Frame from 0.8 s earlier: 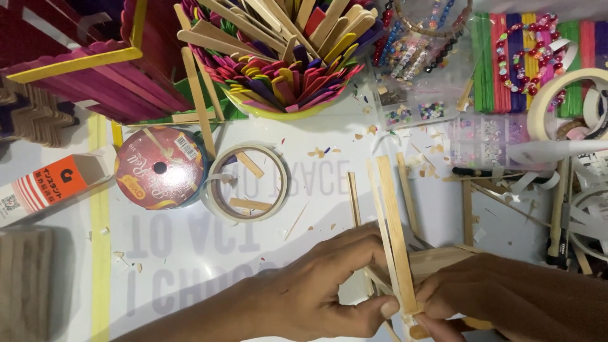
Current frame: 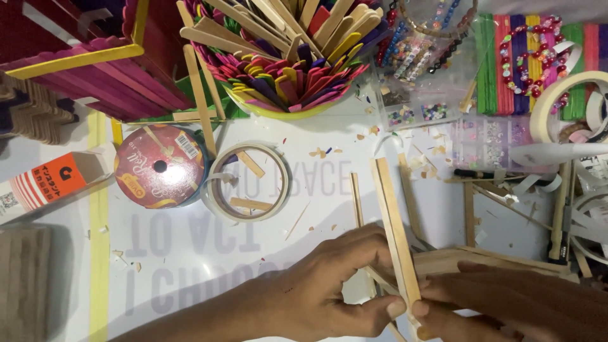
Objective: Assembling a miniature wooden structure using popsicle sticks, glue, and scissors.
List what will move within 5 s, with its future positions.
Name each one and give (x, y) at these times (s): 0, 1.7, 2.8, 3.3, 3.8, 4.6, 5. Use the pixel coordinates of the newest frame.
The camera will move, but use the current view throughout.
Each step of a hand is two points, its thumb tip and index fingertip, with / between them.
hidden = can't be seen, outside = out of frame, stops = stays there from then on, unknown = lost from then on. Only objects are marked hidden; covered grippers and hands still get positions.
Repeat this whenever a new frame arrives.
miniature popsicle stick chair: (437, 271) (459, 282) (460, 285) (441, 276) (441, 276) (427, 287) (405, 291)
left hand: (402, 300)/(404, 282) (399, 300)/(410, 275) (396, 274)/(428, 259) (349, 234)/(364, 230) (287, 248)/(289, 256) (363, 268)/(358, 223) (344, 252)/(359, 232)
right hand: (458, 341)/(420, 307) (540, 317)/(535, 254) unknown

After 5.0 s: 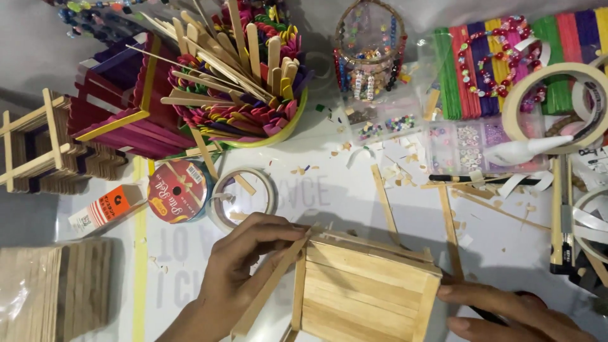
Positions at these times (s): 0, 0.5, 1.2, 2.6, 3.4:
miniature popsicle stick chair: (359, 290) (381, 281) (364, 273) (375, 287) (326, 251)
left hand: (284, 250)/(300, 233) outside/(326, 332) outside/(400, 339) (399, 326)/(406, 321) (309, 263)/(338, 248)
right hand: outside/(441, 313) (466, 276)/(449, 271) (421, 334)/(407, 311) (419, 317)/(435, 307) (588, 171)/outside

